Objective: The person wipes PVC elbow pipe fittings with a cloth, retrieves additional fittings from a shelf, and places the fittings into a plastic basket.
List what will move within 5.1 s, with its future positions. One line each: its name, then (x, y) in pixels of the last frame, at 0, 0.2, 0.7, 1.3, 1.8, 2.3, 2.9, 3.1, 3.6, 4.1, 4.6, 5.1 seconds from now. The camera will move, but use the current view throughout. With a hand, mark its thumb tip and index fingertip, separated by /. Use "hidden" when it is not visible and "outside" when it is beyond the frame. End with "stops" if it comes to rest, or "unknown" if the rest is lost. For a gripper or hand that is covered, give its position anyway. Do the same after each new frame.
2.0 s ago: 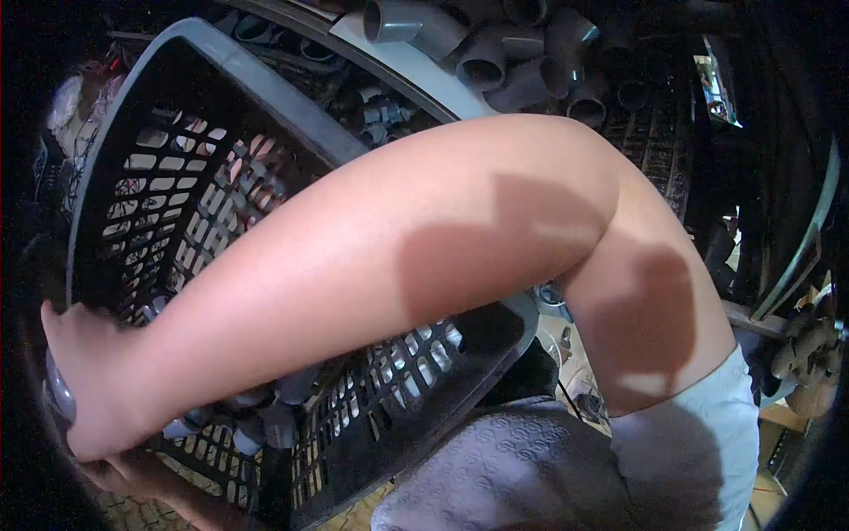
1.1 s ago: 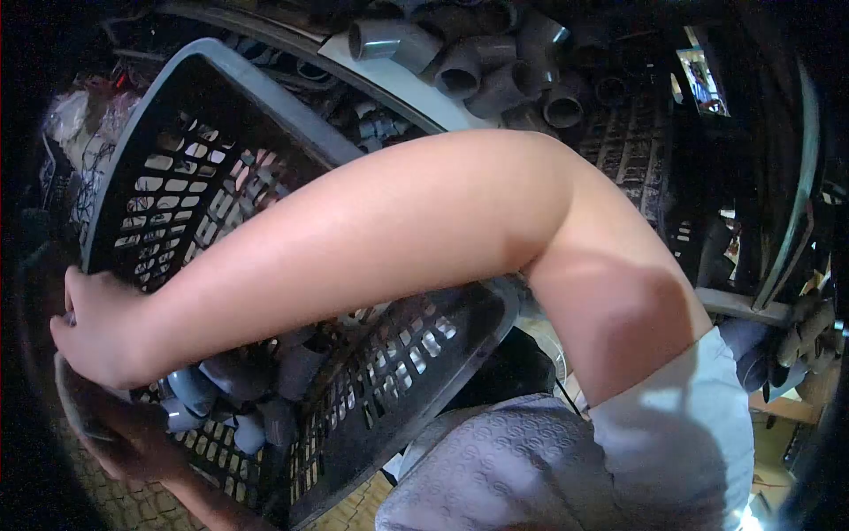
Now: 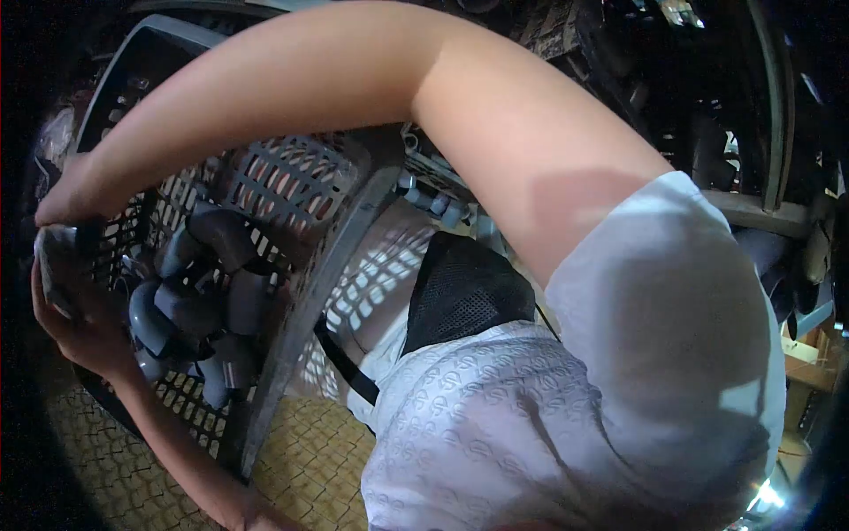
gray PVC elbow fitting: (62, 242) (69, 230) (65, 273) (51, 251) (68, 266) (55, 243) (50, 243) (51, 233) (53, 214) (60, 208) (46, 207) (56, 254)
small pale green cloth: (53, 276) (61, 270) (53, 310) (49, 306) (69, 295) (52, 289) (46, 278) hidden (56, 257) (44, 277) (72, 230) (38, 285)
left hand: (70, 274)/(42, 265) (77, 277)/(64, 264) (62, 312)/(41, 297) unknown
right hand: (69, 238)/(65, 210) (88, 221)/(70, 217) unknown

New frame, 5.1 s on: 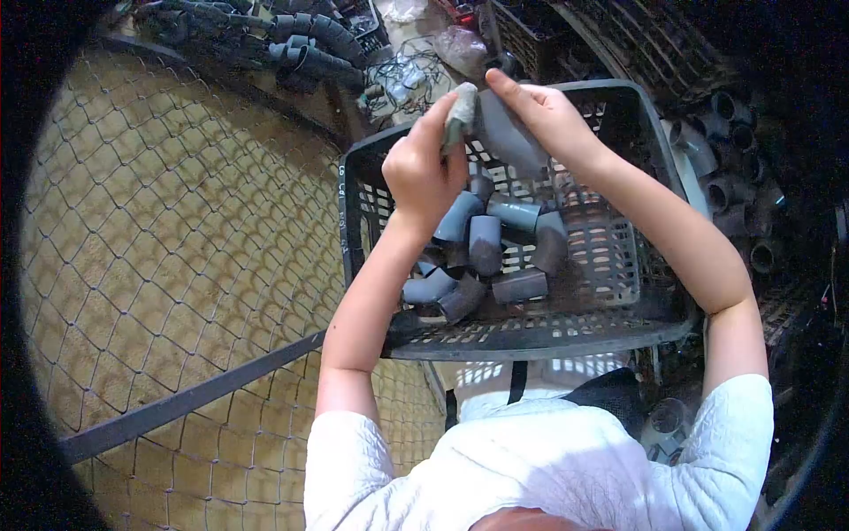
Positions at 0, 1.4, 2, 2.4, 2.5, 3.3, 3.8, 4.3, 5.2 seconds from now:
gray PVC elbow fitting: (507, 134) (508, 135) (492, 153) (518, 142) (503, 151) (511, 146) (507, 111) (499, 118) (505, 110)
small pale green cloth: (460, 114) (480, 124) (459, 114) (494, 130) (477, 125) (473, 126) (518, 152) (512, 138) (499, 134)
left hand: (469, 142)/(467, 102) (471, 144)/(478, 104) (459, 134)/(460, 97) (479, 152)/(482, 112) (476, 146)/(475, 108) (472, 143)/(460, 101) (488, 171)/(493, 127) (473, 153)/(492, 108) (486, 158)/(506, 112)
right hand: (497, 73)/(491, 118) (501, 75)/(498, 88) (494, 103)/(489, 104) (510, 78)/(496, 90) (508, 87)/(492, 98) (505, 76)/(489, 95) (495, 63)/(479, 113) (493, 75)/(477, 112) (505, 60)/(479, 103)

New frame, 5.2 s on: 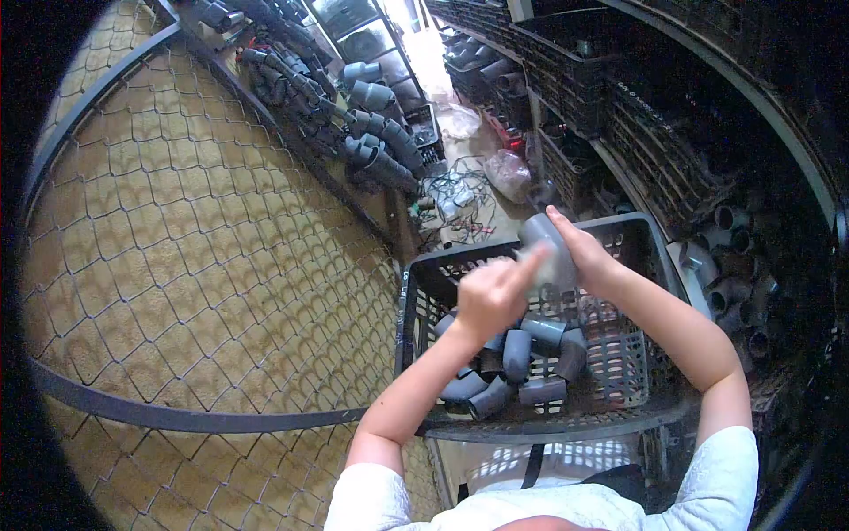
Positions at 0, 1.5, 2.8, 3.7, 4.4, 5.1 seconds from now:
small pale green cloth: (543, 264) (562, 278) (537, 254) (557, 287) (565, 297) (553, 274)
left hand: (531, 282)/(550, 248) (532, 289)/(549, 249) (522, 272)/(532, 234) (535, 290)/(560, 262) (543, 299)/(562, 274) (532, 288)/(546, 254)
right hand: (552, 205)/(529, 237) (567, 207)/(541, 226) (560, 203)/(538, 225) (542, 218)/(534, 213) (536, 225)/(529, 247) (557, 207)/(537, 222)

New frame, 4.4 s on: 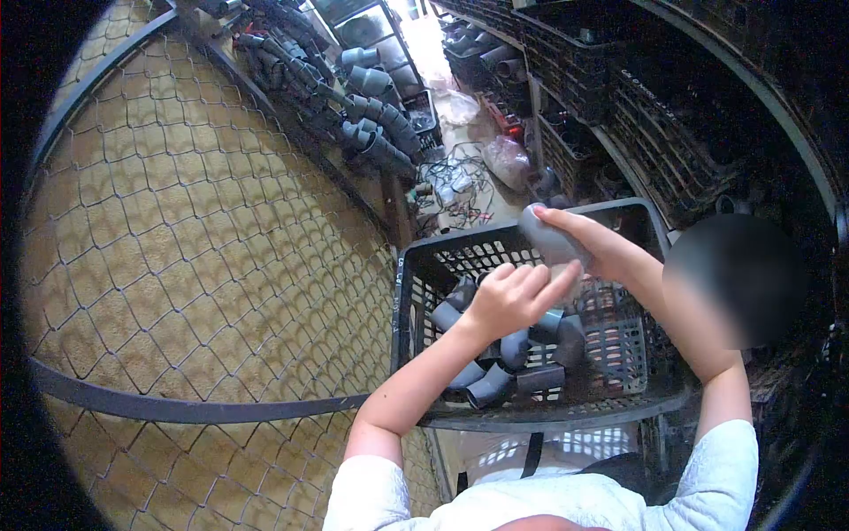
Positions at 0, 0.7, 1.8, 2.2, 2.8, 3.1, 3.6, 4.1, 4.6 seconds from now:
gray PVC elbow fitting: (553, 242) (556, 228) (543, 228) (549, 249) (555, 237) (553, 223) (550, 230) (544, 239) (541, 239)
small pale green cloth: (568, 281) (556, 258) (551, 254) (523, 239) (551, 272) (552, 256) (529, 236) (554, 265) (562, 278)
left hand: (545, 283)/(565, 257) (534, 272)/(549, 237) (527, 262)/(546, 237) (510, 255)/(526, 224) (530, 275)/(552, 252) (526, 264)/(545, 231) (518, 258)/(534, 221) (536, 280)/(550, 243) (536, 281)/(563, 253)
right hand: (539, 208)/(532, 230) (560, 191)/(539, 206) (547, 195)/(535, 214) (545, 194)/(521, 233) (555, 183)/(527, 222) (564, 181)/(528, 212) (554, 189)/(528, 224) (540, 214)/(528, 222) (541, 213)/(529, 214)

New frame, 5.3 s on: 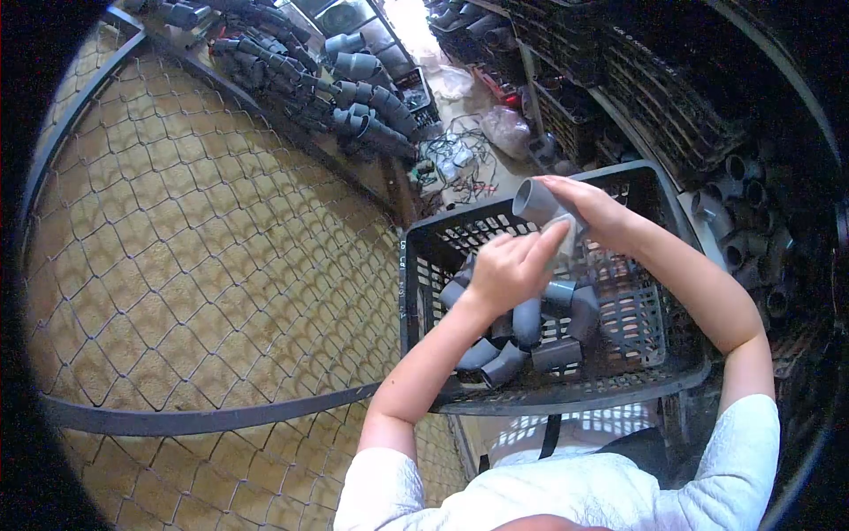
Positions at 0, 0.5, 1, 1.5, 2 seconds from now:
small pale green cloth: (562, 236) (517, 208) (559, 231) (531, 204) (515, 206)
left hand: (544, 251)/(552, 214) (515, 227)/(522, 190) (537, 252)/(549, 205) (514, 229)/(516, 183) (510, 225)/(515, 182)

